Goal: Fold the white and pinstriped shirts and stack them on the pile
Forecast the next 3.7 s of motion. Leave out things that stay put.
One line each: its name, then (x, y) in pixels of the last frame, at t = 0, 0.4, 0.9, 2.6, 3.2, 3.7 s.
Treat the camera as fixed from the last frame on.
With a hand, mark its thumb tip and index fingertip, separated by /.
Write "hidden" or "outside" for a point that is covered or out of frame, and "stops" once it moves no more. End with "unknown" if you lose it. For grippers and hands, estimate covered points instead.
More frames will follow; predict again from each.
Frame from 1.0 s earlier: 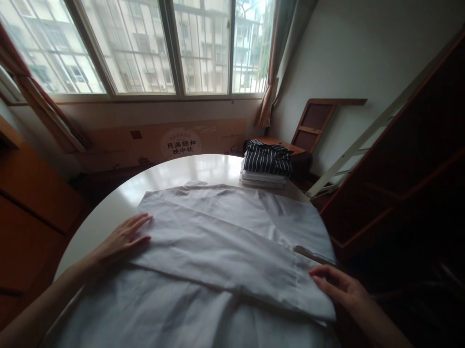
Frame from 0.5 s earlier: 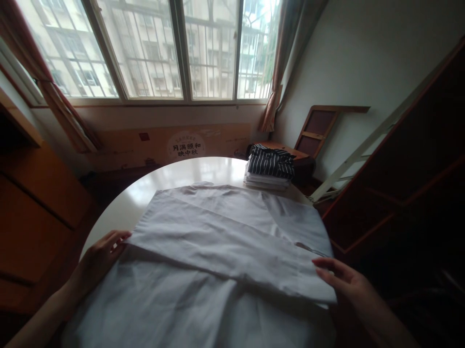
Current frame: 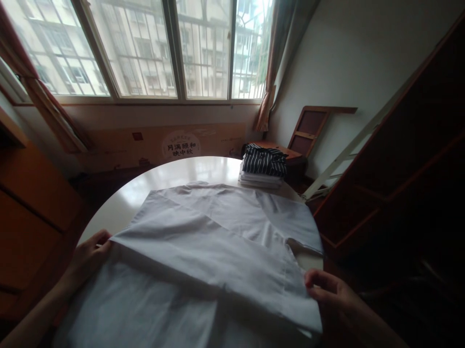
left hand: (114, 239)/(111, 246) (116, 240)/(112, 243) (116, 241)/(112, 242) (160, 194)/(161, 191) (159, 220)/(153, 209) (156, 221)/(153, 210)
right hand: (305, 285)/(308, 285) (311, 297)/(312, 289) (307, 288)/(315, 299) (312, 287)/(324, 307) (328, 243)/(315, 240) unknown

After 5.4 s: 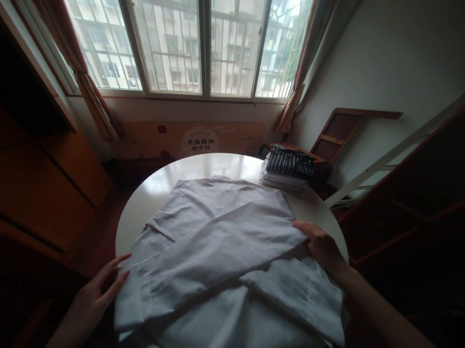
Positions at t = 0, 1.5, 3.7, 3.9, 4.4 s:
white long-sleeved shirt: (229, 266) (225, 257) (227, 258) stops
left hand: (130, 273)/(130, 259) (130, 258)/(132, 255) (129, 246)/(120, 238) (136, 252)/(132, 249) (139, 247)/(135, 237)
right hand: (311, 240)/(291, 226) (273, 195)/(271, 197) (274, 194)/(271, 197) (274, 194)/(272, 196) (273, 192)/(270, 190)

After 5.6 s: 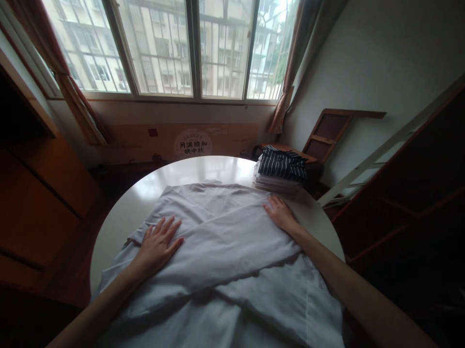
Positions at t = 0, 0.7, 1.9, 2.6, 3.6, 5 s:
white long-sleeved shirt: (222, 269) (219, 270) (215, 250) (206, 257) (211, 263) (206, 260)
left hand: (180, 239)/(181, 223) (143, 227)/(141, 216) (209, 184)/(211, 186) (141, 205)/(134, 206) unknown
right hand: (266, 206)/(268, 198) (268, 201)/(267, 200) (330, 279)/(324, 273) (286, 211)/(283, 205) (298, 223)/(295, 218) (290, 213)/(293, 218)

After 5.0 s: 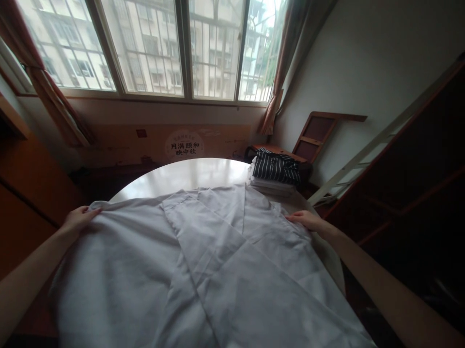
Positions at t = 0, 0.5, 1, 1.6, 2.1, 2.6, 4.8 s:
white long-sleeved shirt: (200, 271) (203, 272) (208, 275) (209, 270) (211, 265) (208, 264) (194, 279)
left hand: (103, 209)/(96, 210) (94, 224)/(83, 230) (93, 218)/(90, 217) (76, 247)/(73, 240) unknown
right hand: (285, 217)/(287, 222) (286, 216)/(290, 216) (275, 204)/(277, 201) (274, 205)/(277, 202) (276, 210)/(276, 201) (275, 210)/(275, 202) (294, 337)/(269, 330)

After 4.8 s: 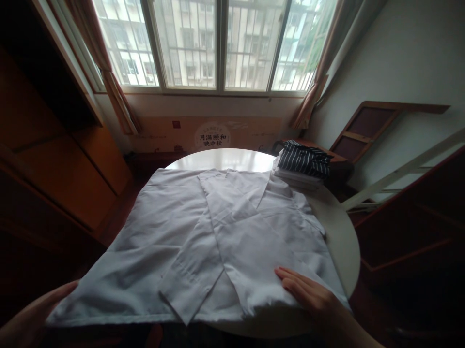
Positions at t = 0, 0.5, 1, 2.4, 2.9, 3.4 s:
white long-sleeved shirt: (218, 242) (219, 241) (221, 241) (215, 215) (220, 222) (219, 221)
right hand: (298, 292)/(277, 282) (298, 291)/(278, 280) (299, 292)/(276, 282) (311, 220)/(310, 218) (297, 212)/(300, 215) (284, 209)/(288, 200)

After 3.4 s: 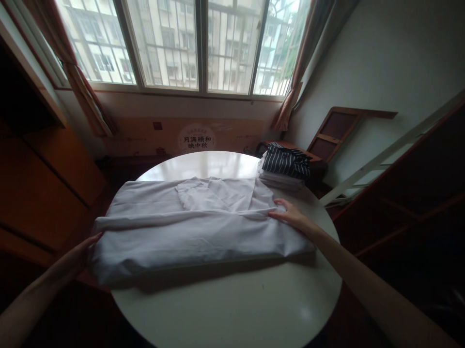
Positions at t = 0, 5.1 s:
white long-sleeved shirt: (203, 230) (227, 242)
left hand: (105, 237)/(110, 237) (129, 224)/(128, 228)

